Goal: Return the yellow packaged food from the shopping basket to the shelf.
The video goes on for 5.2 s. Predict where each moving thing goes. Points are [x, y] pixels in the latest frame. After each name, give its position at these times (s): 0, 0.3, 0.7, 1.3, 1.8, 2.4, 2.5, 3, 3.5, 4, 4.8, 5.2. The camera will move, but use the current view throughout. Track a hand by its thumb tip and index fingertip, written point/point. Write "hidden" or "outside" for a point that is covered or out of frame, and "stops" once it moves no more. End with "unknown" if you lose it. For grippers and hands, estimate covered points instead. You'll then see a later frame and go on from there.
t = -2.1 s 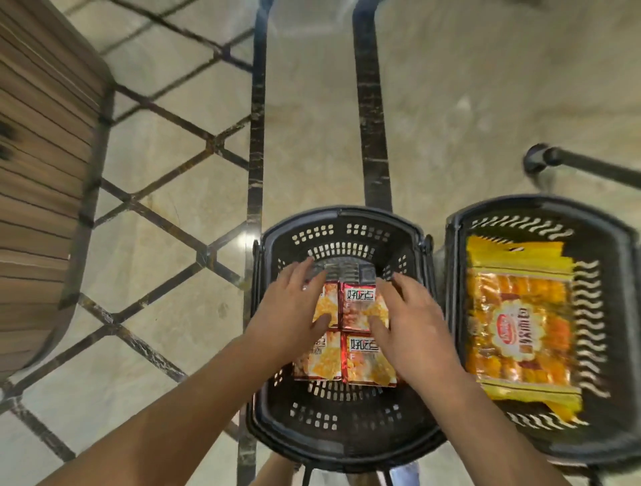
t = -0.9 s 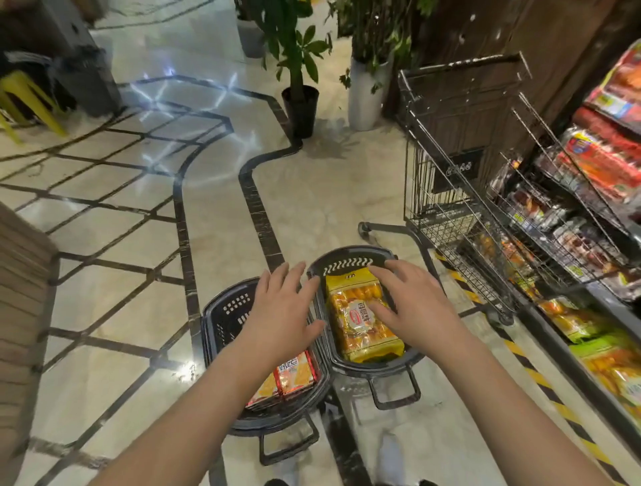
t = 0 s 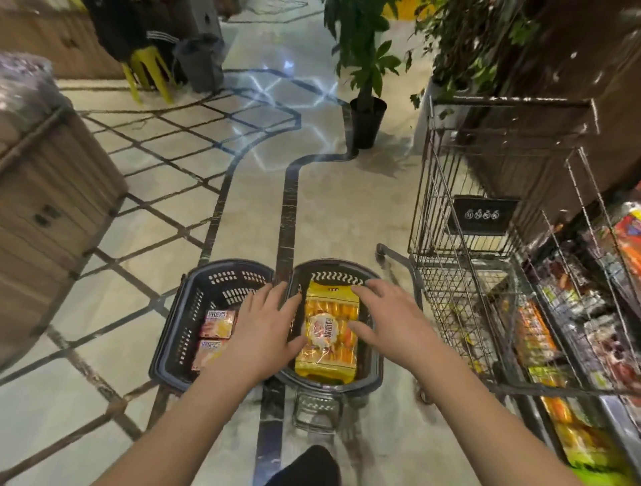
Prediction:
yellow soft bread pack: [327, 334] [327, 334] [327, 334] [327, 334] [326, 330] [334, 330] [333, 325] [336, 272] [374, 207] [461, 215] outside outside
left hand: [309, 331]/[300, 286] [308, 314]/[289, 279] [311, 324]/[275, 319] [328, 337]/[317, 356] [325, 347]/[317, 371] [327, 345]/[325, 359] [326, 337]/[323, 357] [311, 278]/[302, 291] [324, 189]/[310, 196] [404, 186]/[395, 189] outside outside
right hand: [348, 319]/[352, 280] [345, 291]/[343, 260] [333, 284]/[325, 262] [339, 304]/[331, 293] [334, 306]/[331, 293] [337, 304]/[345, 295] [339, 297]/[345, 288] [360, 245]/[372, 246] [427, 207]/[427, 208] [543, 238]/[541, 241] outside outside

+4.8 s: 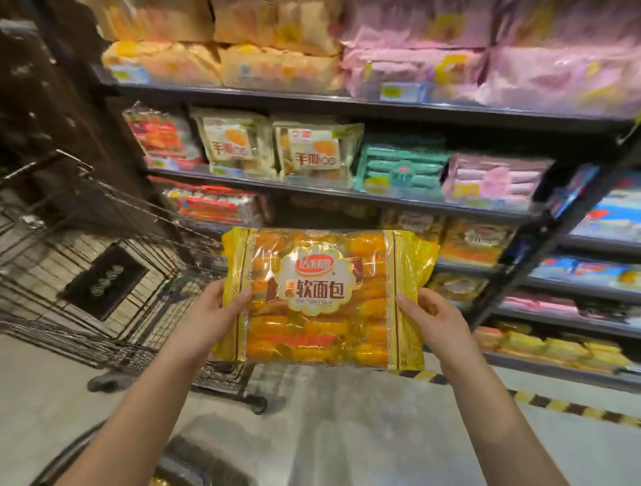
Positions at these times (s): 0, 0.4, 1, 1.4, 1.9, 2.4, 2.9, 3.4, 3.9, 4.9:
yellow soft bread pack: [320, 297] [345, 250] [337, 225] [338, 232] [330, 227] [325, 221] [322, 220] [323, 218] [327, 214] [319, 203]
left hand: [254, 284]/[246, 278] [284, 252]/[279, 248] [297, 237]/[299, 231] [299, 241]/[301, 234] [294, 235]/[291, 230] [292, 225]/[285, 217] [299, 227]/[284, 208] [299, 230]/[297, 220] [307, 222]/[301, 207] [308, 231]/[302, 210]
right hand: [398, 291]/[397, 290] [407, 256]/[405, 253] [381, 244]/[393, 249] [377, 248]/[383, 250] [371, 242]/[372, 250] [363, 234]/[360, 235] [360, 232]/[371, 219] [360, 234]/[370, 217] [353, 234]/[351, 226] [338, 237]/[343, 220]

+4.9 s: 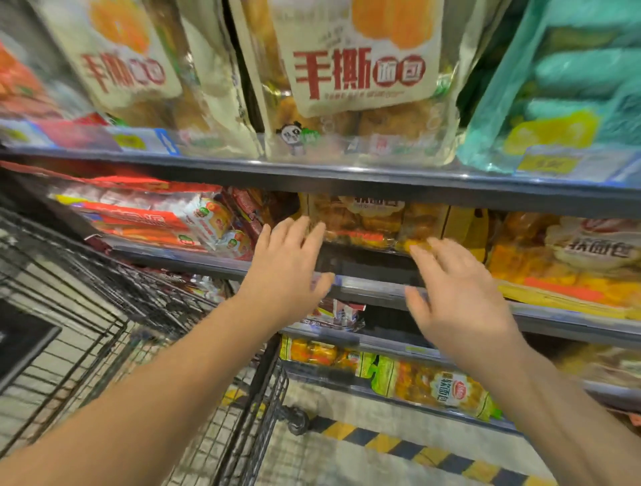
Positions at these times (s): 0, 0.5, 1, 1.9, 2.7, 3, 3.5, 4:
left hand: [333, 270]/[320, 221] [118, 345]/[119, 175] unknown
right hand: [406, 285]/[414, 242] [194, 338]/[184, 180] unknown

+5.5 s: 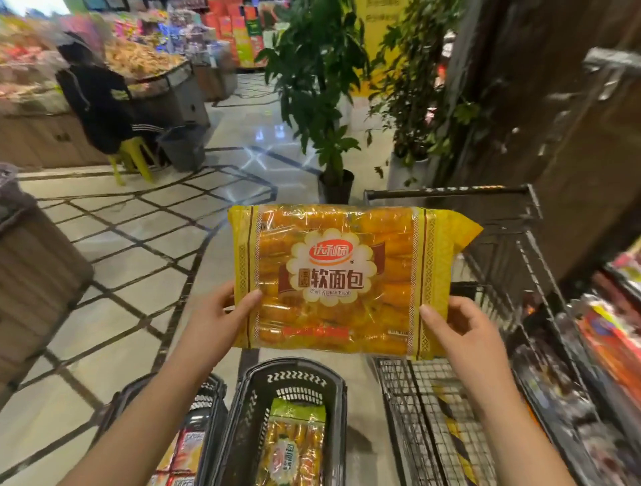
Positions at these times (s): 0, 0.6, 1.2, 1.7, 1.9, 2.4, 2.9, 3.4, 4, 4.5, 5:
yellow soft bread pack: [335, 281] outside hidden outside outside outside outside outside outside outside outside
left hand: [261, 290]/[269, 283] outside outside outside outside outside outside outside outside outside outside
right hand: [423, 308]/[427, 300] outside unknown

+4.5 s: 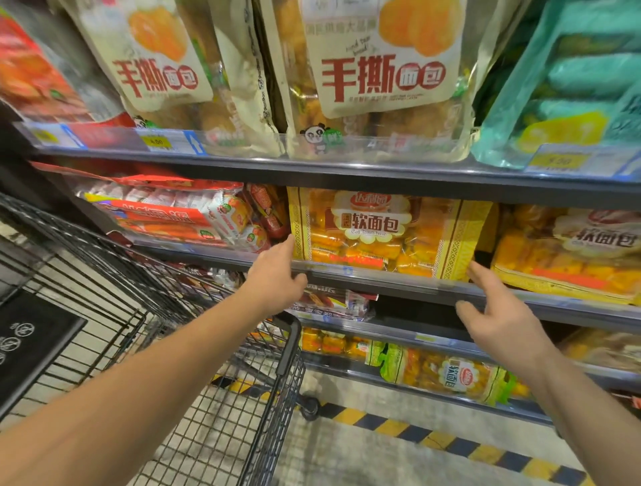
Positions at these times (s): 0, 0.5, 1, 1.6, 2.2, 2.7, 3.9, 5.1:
left hand: [303, 273]/[292, 230] [212, 383]/[222, 266] unknown
right hand: [457, 299]/[470, 256] [334, 420]/[323, 307] unknown

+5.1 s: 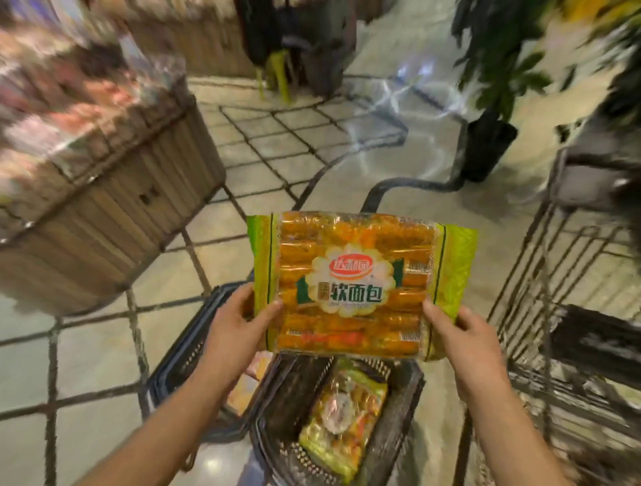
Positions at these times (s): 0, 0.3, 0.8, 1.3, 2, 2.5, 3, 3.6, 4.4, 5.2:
green-edged soft bread pack: [356, 286] [420, 235] outside hidden hidden outside outside hidden outside outside
left hand: [281, 301]/[281, 286] [294, 229]/[299, 206] [490, 461]/[524, 465] unknown
right hand: [424, 298]/[426, 306] [555, 302]/[538, 303] unknown

